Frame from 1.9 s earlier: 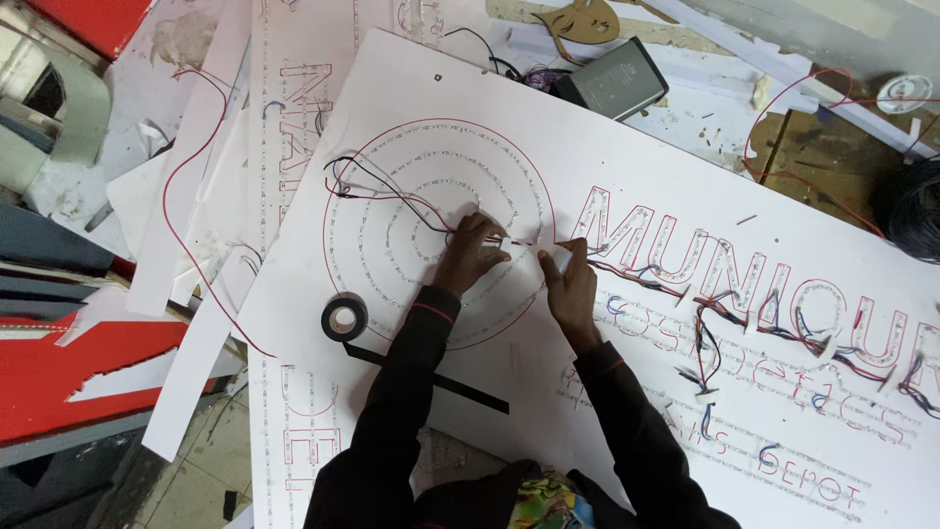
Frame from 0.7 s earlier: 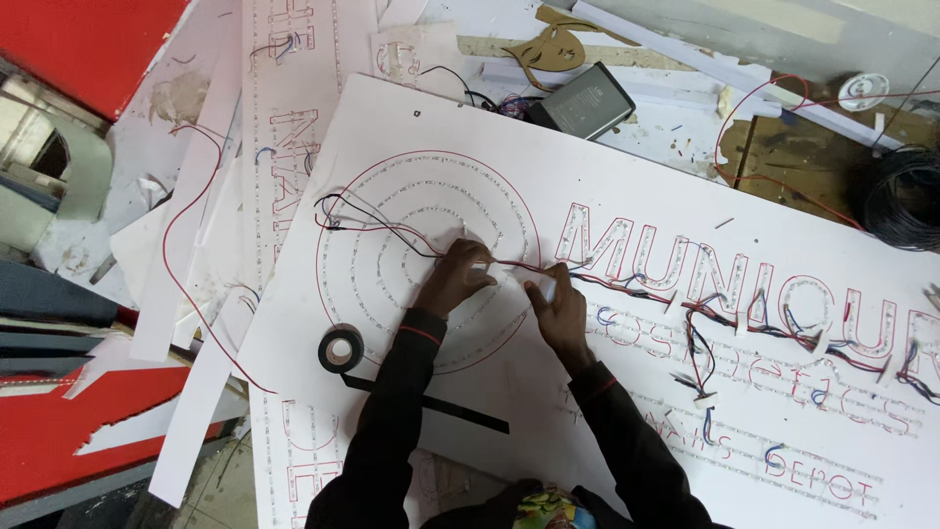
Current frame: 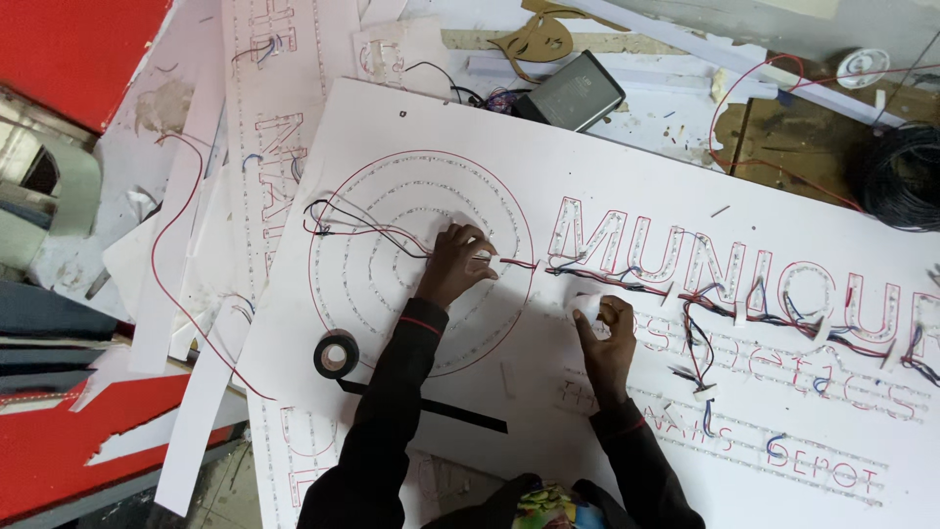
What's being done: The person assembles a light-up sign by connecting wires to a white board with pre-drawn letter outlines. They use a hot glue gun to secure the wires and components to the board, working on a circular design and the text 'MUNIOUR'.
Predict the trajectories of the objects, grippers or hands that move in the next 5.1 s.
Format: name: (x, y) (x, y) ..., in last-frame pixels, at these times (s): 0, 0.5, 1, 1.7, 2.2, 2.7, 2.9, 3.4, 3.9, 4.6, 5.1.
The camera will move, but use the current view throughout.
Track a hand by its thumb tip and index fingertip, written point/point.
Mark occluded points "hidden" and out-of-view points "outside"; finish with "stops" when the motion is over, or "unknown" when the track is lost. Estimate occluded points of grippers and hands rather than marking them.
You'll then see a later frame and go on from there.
left hand: (504, 283)/(499, 257) (505, 276)/(500, 253) (507, 279)/(502, 254) (487, 259)/(492, 253) (495, 269)/(498, 255) (499, 268)/(500, 273) (500, 266)/(502, 269) (505, 266)/(504, 269) (505, 239)/(499, 251) (513, 247)/(509, 249) (491, 263)/(504, 261)
right hand: (579, 320)/(604, 308) (557, 362)/(568, 361) (496, 264)/(496, 261) (505, 273)/(505, 267) (508, 272)/(508, 267) (514, 270)/(512, 273) (514, 266)/(511, 270) (514, 269)/(511, 272) (511, 272)/(508, 268) (508, 273)/(508, 268) (510, 269)/(500, 261)

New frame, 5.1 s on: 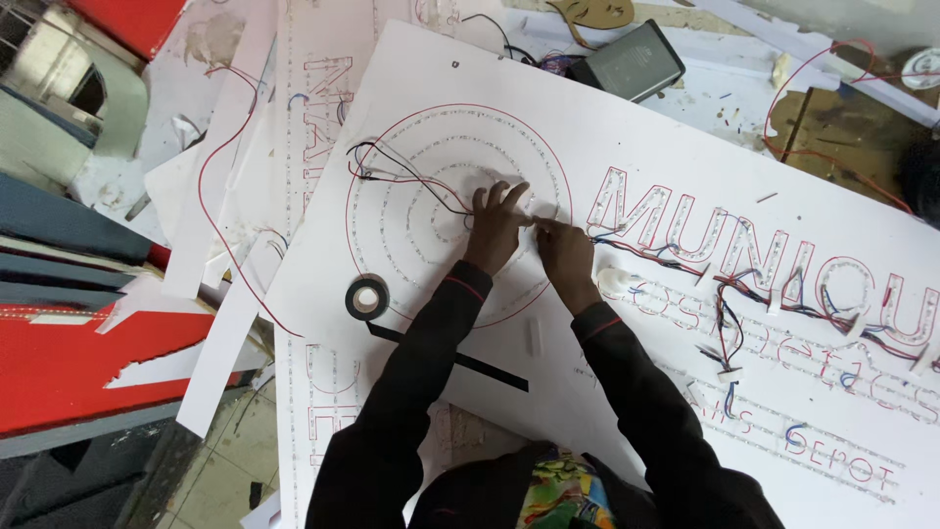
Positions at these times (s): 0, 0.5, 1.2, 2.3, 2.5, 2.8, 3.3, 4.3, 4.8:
left hand: (525, 224)/(538, 224) (508, 221)/(516, 207) (487, 216)/(489, 214) (496, 228)/(489, 219) (485, 226)/(480, 219) (484, 222)/(479, 222) (492, 214)/(484, 217) (501, 222)/(494, 219) (450, 198)/(458, 176)
right hand: (542, 233)/(532, 226) (540, 263)/(540, 249) (581, 301)/(593, 309) (495, 228)/(494, 227) stops

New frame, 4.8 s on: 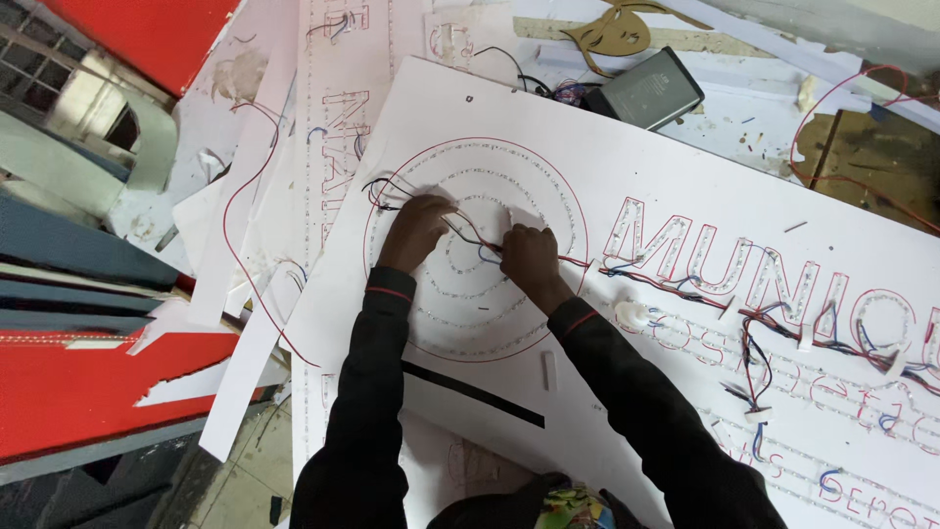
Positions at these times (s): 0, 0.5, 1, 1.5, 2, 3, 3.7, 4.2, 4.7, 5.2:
bundle of red and black wires: (457, 223) (437, 210) (436, 203) (438, 205) (443, 211) (432, 205) (437, 202) (441, 206) stops
left hand: (463, 227)/(471, 205) (494, 245)/(498, 241) (508, 251)/(501, 243) (509, 248)/(503, 242) (509, 257)/(510, 254) (501, 238)/(494, 234) (504, 242)/(500, 236) (508, 232)/(503, 241) (499, 243)/(490, 248) (497, 248)/(493, 253)
right hand: (505, 252)/(508, 258) (506, 256)/(505, 257) (509, 249)/(515, 255) (506, 253)/(504, 259) (509, 248)/(507, 256) (499, 254)/(507, 257) (497, 251)/(504, 255) (503, 247)/(510, 255) (489, 264)/(489, 262) (503, 282)/(490, 263)

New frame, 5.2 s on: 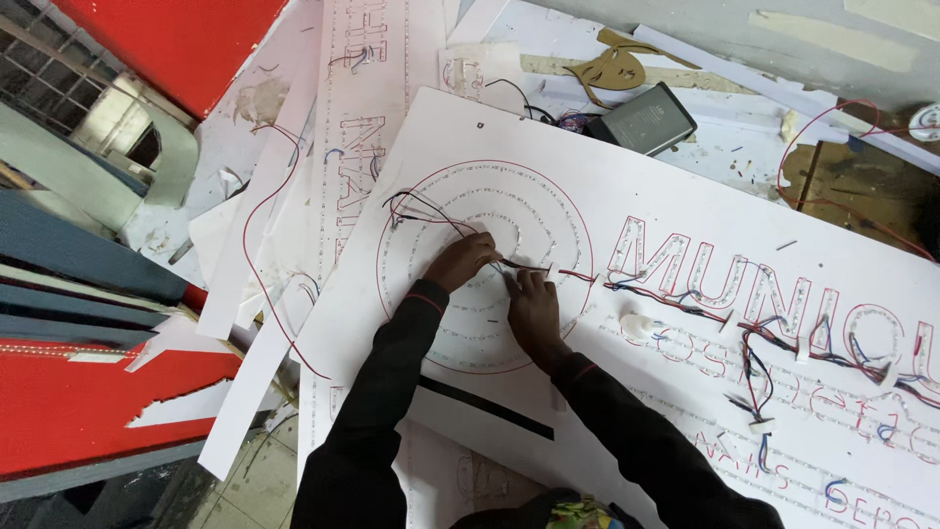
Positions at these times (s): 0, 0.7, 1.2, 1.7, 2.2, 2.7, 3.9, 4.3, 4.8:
short white plastic strip: (557, 397) (557, 397) (557, 397) (545, 352) (537, 278) (517, 263) (498, 253) stops
left hand: (513, 262)/(508, 267) (518, 269)/(515, 262) (516, 269)/(519, 258) (519, 272)/(518, 258) (517, 267)/(518, 256) (516, 268)/(514, 259) (493, 243)/(500, 221) (503, 263)/(511, 243) (508, 259)/(516, 243)
right hand: (516, 297)/(504, 278) (504, 299)/(500, 276) (554, 379)/(578, 384) (538, 360)/(542, 353) (548, 286)/(548, 278) (520, 269)/(528, 258) (502, 253)/(509, 244) (496, 249)/(502, 243) (503, 246)/(503, 240)

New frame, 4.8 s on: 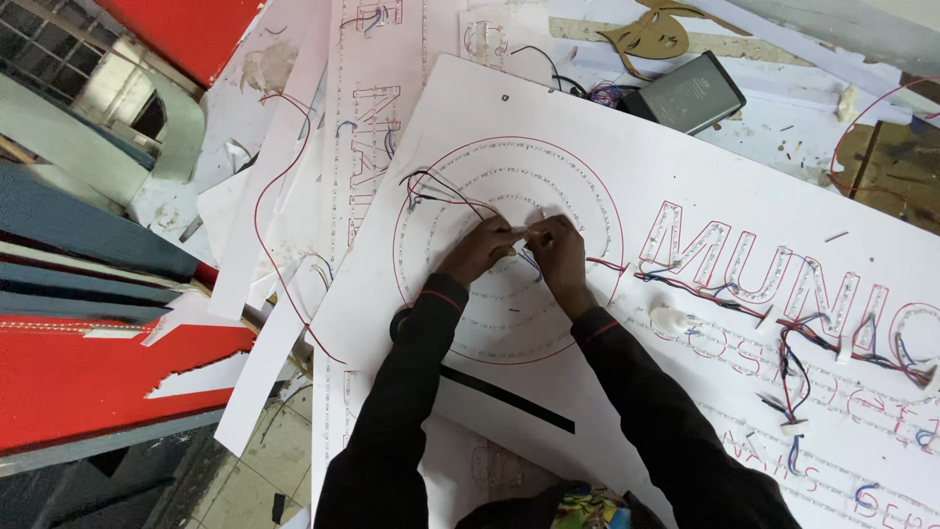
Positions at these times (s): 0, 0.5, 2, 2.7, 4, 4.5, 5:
small white glue bottle: (667, 320) (667, 320) (572, 256) (564, 254) (543, 270) (549, 270) (610, 289)
left hand: (531, 250)/(540, 233) (547, 264)/(528, 247) (535, 263)/(536, 241) (534, 262)/(542, 236) (504, 242)/(541, 235) (526, 241)/(520, 239) (535, 255)/(532, 244)
right hand: (526, 235)/(527, 229) (565, 364)/(566, 358) (554, 252)/(570, 254) (550, 252)/(564, 252) (526, 269)/(542, 273) (536, 272)/(548, 272) (601, 292)/(606, 295)

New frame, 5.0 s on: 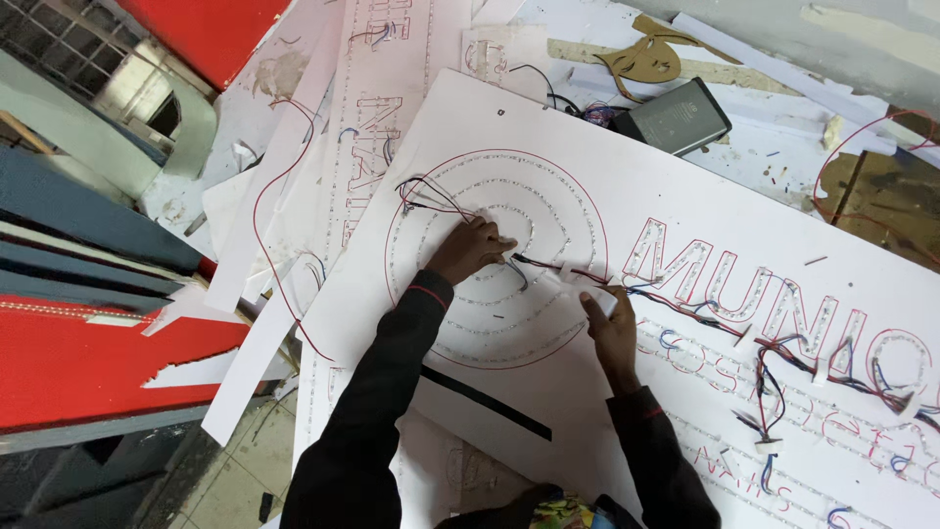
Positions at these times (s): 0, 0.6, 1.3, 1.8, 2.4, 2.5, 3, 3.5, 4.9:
small white glue bottle: (595, 298) (642, 328) (627, 338) stops
bundle of red and black wires: (463, 215) (457, 209) (460, 214) (459, 215) (461, 212) (461, 214) (472, 218) (476, 220) (477, 233)
left hand: (523, 262)/(522, 252) (518, 267)/(525, 251) (529, 281)/(527, 246) (537, 290)/(539, 240) (527, 269)/(512, 248) (524, 264)/(510, 252) (499, 250)/(497, 257) (494, 256)/(487, 259) (508, 267)/(492, 297)
right hand: (585, 300)/(591, 304) (631, 337)/(654, 331) (606, 373)/(654, 346) (518, 287)/(507, 254) (520, 264)/(533, 263) (511, 256)/(532, 267) (518, 261)/(531, 265) (520, 257)/(532, 263) (526, 277)/(525, 259)

